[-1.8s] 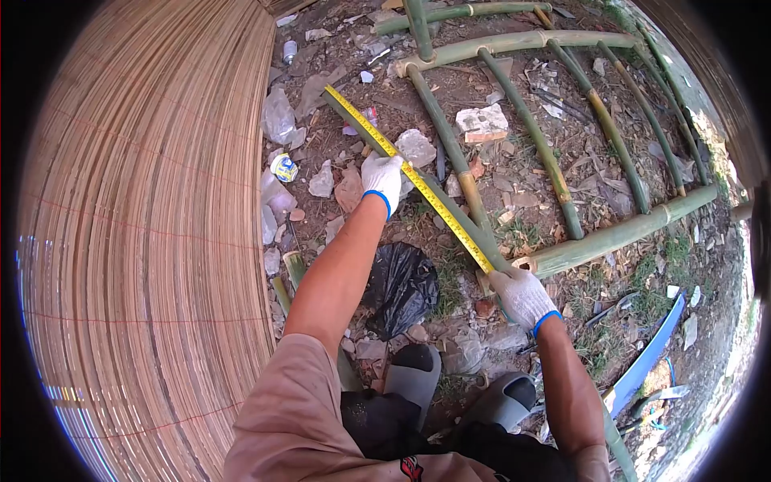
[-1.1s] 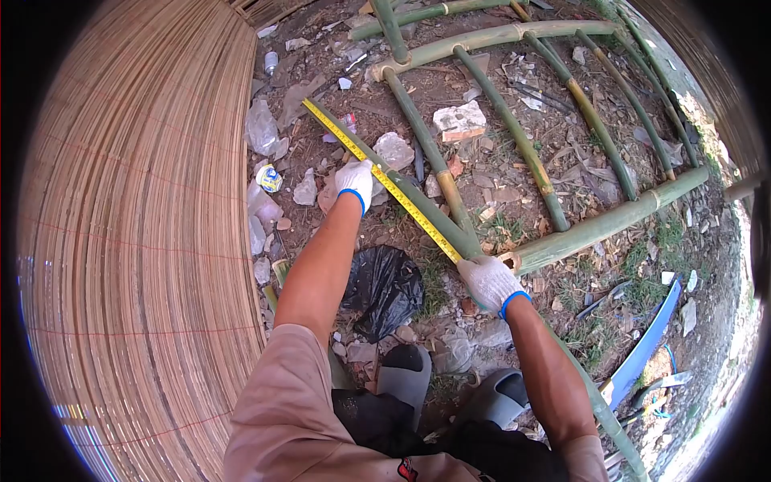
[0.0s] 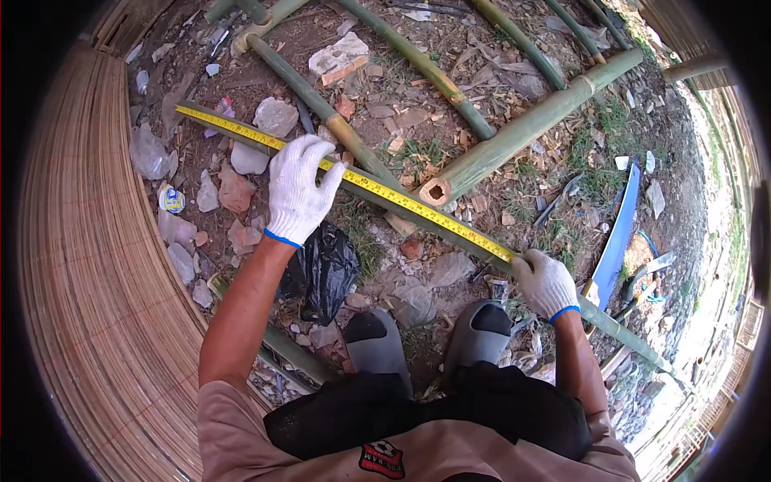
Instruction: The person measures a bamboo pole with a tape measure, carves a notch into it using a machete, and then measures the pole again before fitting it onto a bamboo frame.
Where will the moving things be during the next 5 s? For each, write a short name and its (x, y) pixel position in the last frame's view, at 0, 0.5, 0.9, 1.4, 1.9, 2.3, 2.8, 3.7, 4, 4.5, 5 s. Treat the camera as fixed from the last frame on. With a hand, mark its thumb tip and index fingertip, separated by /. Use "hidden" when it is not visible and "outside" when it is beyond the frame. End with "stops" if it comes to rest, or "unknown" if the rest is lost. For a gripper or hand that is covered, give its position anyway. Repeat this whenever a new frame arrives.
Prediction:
yellow tape measure: (352, 176) (386, 195) (381, 189) (385, 192) (386, 193) (382, 191) (367, 180) (390, 193) (440, 217) (495, 257) (503, 251)
long green bamboo pole: (424, 223) (472, 237) (467, 236) (464, 238) (466, 238) (464, 240) (462, 238) (471, 238) (508, 254) (511, 255) (501, 259)
left hand: (337, 167)/(327, 147) (466, 242)/(470, 215) (449, 233)/(452, 203) (454, 238)/(453, 208) (455, 237)/(451, 211) (454, 236)/(451, 211) (452, 238)/(444, 217) (453, 237)/(451, 212) (422, 213)/(425, 202) (388, 212)/(392, 206) (384, 181)/(382, 179)
right hand: (517, 259)/(522, 264) (549, 282)/(555, 287) (554, 282)/(558, 290) (554, 281)/(559, 289) (554, 282)/(558, 290) (554, 282)/(558, 289) (554, 281)/(559, 288) (553, 285)/(557, 292) (548, 300)/(551, 304) (613, 333)/(613, 339) (620, 340)/(623, 343)

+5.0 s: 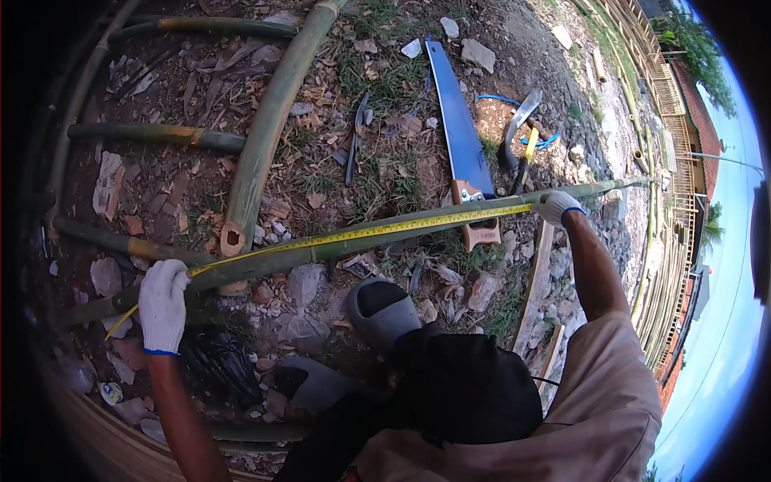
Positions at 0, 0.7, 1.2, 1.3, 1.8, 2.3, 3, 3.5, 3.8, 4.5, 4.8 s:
yellow tape measure: (323, 240) (284, 252) (252, 252) (242, 257) (201, 293) (193, 297) (160, 310) (160, 301) (171, 296) (183, 288) (184, 288)
long green bamboo pole: (328, 248) (312, 249) (306, 237) (300, 239) (260, 246) (242, 256) (190, 286) (199, 279) (222, 270) (242, 262) (243, 261)
left hand: (180, 276)/(178, 275) (176, 281)/(171, 280) (160, 284)/(160, 284) (151, 287)/(152, 286) (124, 302)/(112, 301) (103, 323)/(105, 318) (95, 320)/(99, 313) (94, 311)/(98, 309) (95, 307)/(101, 306) stops
right hand: (534, 208)/(541, 207) (536, 202)/(544, 200) (522, 201)/(526, 202) (515, 204)/(521, 205) (453, 232)/(460, 229) (410, 249)/(420, 245) (394, 259)/(408, 255) (375, 258)/(390, 253) (364, 257)/(381, 255) (368, 251)/(384, 247) (368, 253)/(382, 248)

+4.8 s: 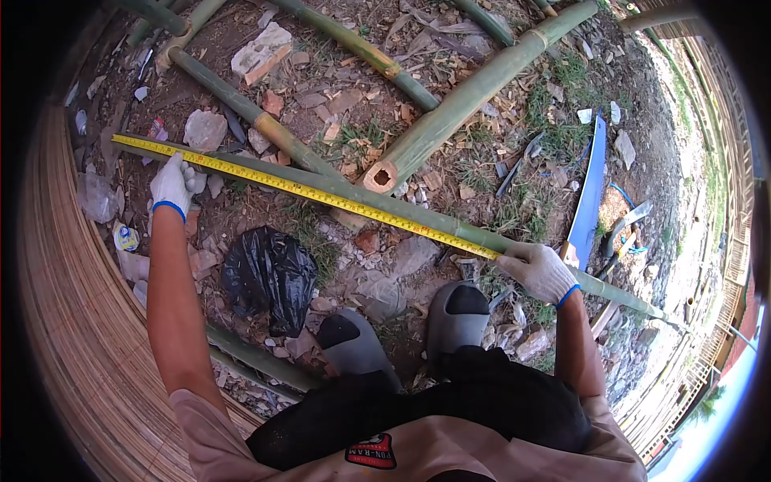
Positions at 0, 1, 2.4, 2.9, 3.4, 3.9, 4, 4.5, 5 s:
yellow tape measure: (306, 192) (302, 190) (339, 195) (323, 190) (302, 180) (322, 190) (325, 190) (336, 194) (341, 234)
long green bamboo pole: (385, 204) (365, 199) (411, 208) (384, 207) (367, 209) (385, 210) (388, 212) (403, 210) (432, 224)
left hand: (178, 151)/(182, 159) (200, 161)/(199, 163) (203, 159)/(205, 166) (207, 159)/(209, 165) (207, 158)/(211, 164) (206, 159)/(205, 164) (205, 159)/(205, 163) (201, 157)/(199, 162) (420, 244)/(438, 208)
right hand: (501, 262)/(507, 264) (525, 266)/(530, 270) (533, 263)/(539, 266) (533, 260)/(542, 264) (537, 257)/(547, 261) (532, 260)/(539, 264) stops

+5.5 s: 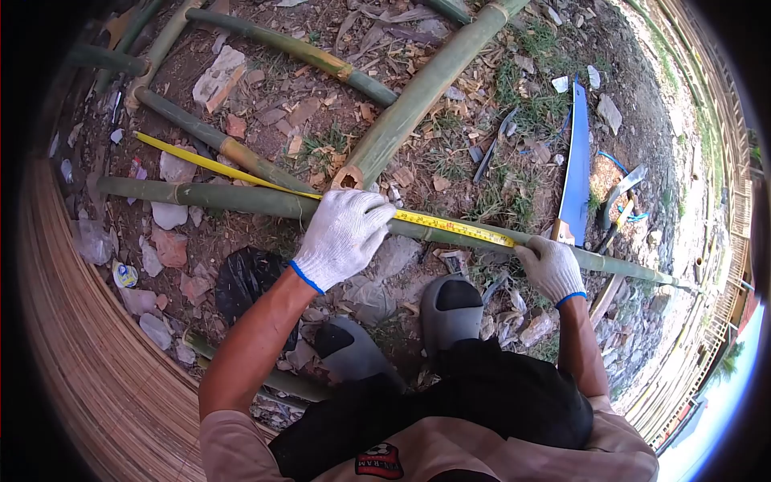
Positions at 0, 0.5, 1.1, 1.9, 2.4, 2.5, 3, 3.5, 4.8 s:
yellow tape measure: (318, 196) (331, 204) (333, 202) (323, 193) (329, 196) (331, 196) (327, 194) (298, 184) (340, 186)
long green bamboo pole: (401, 227) (414, 224) (417, 226) (419, 225) (420, 228) (421, 228) (423, 228) (367, 218) (360, 212)
left hand: (382, 232)/(390, 210) (429, 242)/(419, 207) (433, 236)/(416, 211) (435, 236)/(415, 207) (438, 236)/(416, 206) (439, 236)/(416, 206) (442, 237)/(416, 208) (439, 238)/(413, 212) (442, 233)/(414, 154)
right hand: (520, 250)/(526, 252) (519, 252)/(522, 251) (520, 252)/(524, 253) (510, 254)/(516, 256) (517, 252)/(521, 253) (516, 253)/(521, 254) (513, 254)/(519, 256) (516, 252)/(520, 246) (538, 257)/(546, 257)

